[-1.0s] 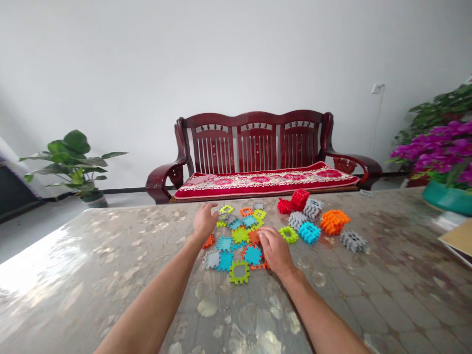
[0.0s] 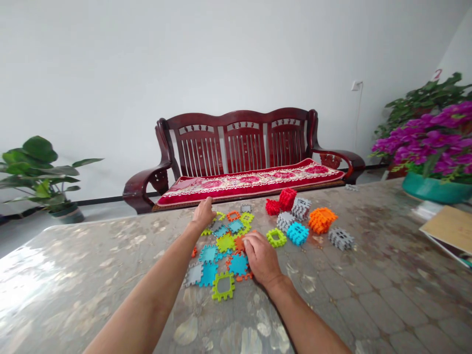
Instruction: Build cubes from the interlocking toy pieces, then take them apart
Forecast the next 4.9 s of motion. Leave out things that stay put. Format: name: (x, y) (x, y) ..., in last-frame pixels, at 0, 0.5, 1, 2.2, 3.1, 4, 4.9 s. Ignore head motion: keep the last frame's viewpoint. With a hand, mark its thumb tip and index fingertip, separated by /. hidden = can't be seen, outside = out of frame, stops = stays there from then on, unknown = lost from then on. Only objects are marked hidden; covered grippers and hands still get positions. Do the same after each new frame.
lime green cutout tile: (220, 215) (220, 217) (225, 208) (268, 231) (271, 238) stops
left hand: (213, 213)/(213, 203) (221, 222)/(215, 220) (224, 211)/(227, 207) (170, 242)/(170, 232) (179, 250)/(184, 243) (186, 250)/(193, 243) (185, 250)/(193, 244)
right hand: (248, 239)/(241, 243) (247, 240)/(241, 246) (252, 239)/(245, 237) (264, 234)/(270, 221) (274, 235)/(274, 231) (250, 232)/(246, 225) (256, 217)/(252, 212)

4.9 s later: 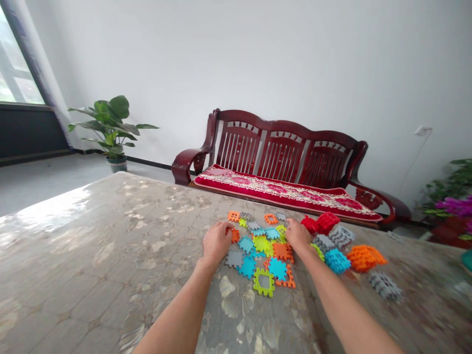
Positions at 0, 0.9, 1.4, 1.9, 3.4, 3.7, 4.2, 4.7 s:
lime green cutout tile: (282, 229) (277, 240) (301, 242) (314, 252) (317, 255) (325, 258) stops
right hand: (291, 228)/(287, 222) (278, 244)/(270, 231) (295, 244)/(299, 233) (312, 250)/(323, 240) (310, 247)/(311, 240) (289, 238)/(286, 236) (285, 238)/(282, 238) (283, 239)/(278, 234)

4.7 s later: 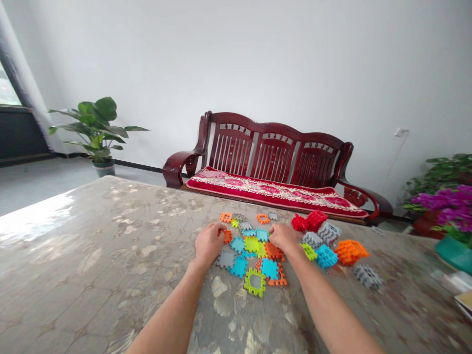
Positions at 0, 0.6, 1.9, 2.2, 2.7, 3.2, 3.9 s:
lime green perforated tile: hidden (270, 230) (276, 250) (275, 249) (310, 243) (306, 250) (305, 250)
right hand: (275, 238)/(270, 234) (277, 231)/(272, 226) (277, 256)/(278, 243) (278, 256)/(277, 244) (309, 248)/(313, 242) (309, 254)/(314, 247) (306, 254)/(314, 246)

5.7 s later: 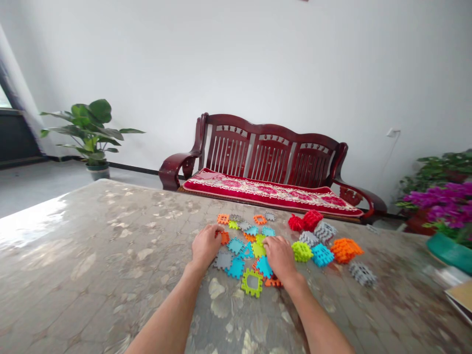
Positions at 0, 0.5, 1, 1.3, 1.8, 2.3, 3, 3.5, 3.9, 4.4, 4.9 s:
solid lime green tile: (261, 240) (265, 237) (263, 241) (265, 237) (275, 233) (277, 239) (243, 240) stops
lime green square frame tile: (252, 282) (252, 282) (252, 282) (252, 282) (252, 282) (252, 282) (252, 282) (252, 282) (244, 291) (241, 294) (241, 294)
solid blue tile: (265, 266) (265, 266) (265, 266) (265, 266) (265, 266) (265, 266) (265, 266) (265, 266) (261, 278) (259, 284) (259, 284)
orange triangle-cutout tile: (274, 280) (274, 280) (274, 280) (274, 280) (274, 280) (274, 280) (274, 280) (274, 280) (269, 290) (266, 301) (266, 301)
left hand: (218, 235)/(223, 233) (217, 235)/(223, 233) (218, 235)/(223, 233) (218, 235)/(223, 233) (218, 235)/(223, 233) (217, 235)/(223, 234) (232, 234)/(234, 235) (227, 238)/(233, 236) stops
right hand: (266, 245)/(264, 246) (270, 242)/(267, 241) (268, 246)/(267, 236) (270, 243)/(268, 233) (279, 238)/(279, 234) (284, 240)/(282, 232) (269, 244)/(265, 229) (283, 253)/(274, 235) (286, 253)/(276, 243) (279, 245)/(276, 240) (268, 262)/(264, 246)

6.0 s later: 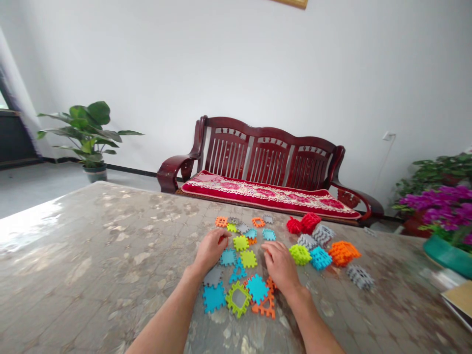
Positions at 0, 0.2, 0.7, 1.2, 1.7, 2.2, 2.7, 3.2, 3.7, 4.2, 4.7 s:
solid blue tile: (257, 288) (257, 288) (257, 288) (257, 288) (257, 288) (257, 288) (257, 288) (257, 288) (257, 280) stops
left hand: (223, 241)/(230, 238) (221, 239)/(228, 235) (221, 242)/(224, 232) (221, 243)/(225, 237) (228, 240)/(232, 236) (233, 246)/(238, 241) (232, 244)/(235, 239) (229, 246)/(235, 239) (227, 236)/(230, 229) (217, 234)/(221, 230) (226, 234)/(228, 228)
right hand: (269, 253)/(260, 248) (263, 258)/(253, 252) (259, 259)/(251, 255) (259, 259)/(251, 255) (259, 258)/(251, 256) (258, 259)/(250, 252) (255, 261)/(249, 253) (251, 265)/(246, 258) (262, 258)/(252, 251) (270, 250)/(262, 241) (273, 251)/(271, 239)

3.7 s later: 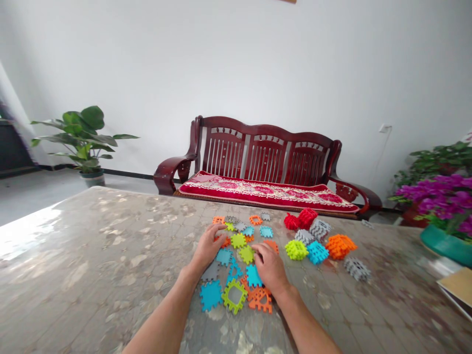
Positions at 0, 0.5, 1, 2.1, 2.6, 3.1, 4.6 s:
solid lime green tile: (238, 240) (238, 240) (238, 240) (238, 240) (238, 227) (238, 228) hidden
solid lime green tile: (246, 254) (247, 255) (247, 255) (247, 255) (241, 238) (240, 240) hidden
solid blue tile: (254, 276) (255, 275) (255, 275) (253, 271) (246, 250) (243, 252) hidden
solid blue tile: (211, 294) (211, 294) (211, 294) (208, 296) (204, 270) stops
solid gray tile: (209, 271) (209, 271) (209, 271) (209, 271) (203, 257) stops
solid orange tile: (271, 245) (266, 245) (260, 245) stops
orange triangle-cutout tile: (260, 299) (260, 299) (260, 299) (260, 296) (253, 267) (249, 269) (249, 269)
solid light blue tile: (223, 257) (223, 257) (223, 257) (223, 257) (218, 246) stops
orange perforated tile: (218, 220) (218, 220) (218, 220) (218, 220) (218, 220) (218, 220) (225, 228)
left hand: (224, 235)/(227, 228) (214, 233)/(218, 229) (223, 233)/(225, 227) (254, 316)/(266, 284) (248, 269)/(255, 259) (196, 236)/(197, 229) (201, 237)/(205, 230)
right hand: (259, 255)/(249, 248) (266, 247)/(258, 239) (270, 247)/(268, 235) (269, 242)/(261, 241) (267, 243)/(259, 243) (268, 244)/(261, 237) (225, 235)/(223, 218)

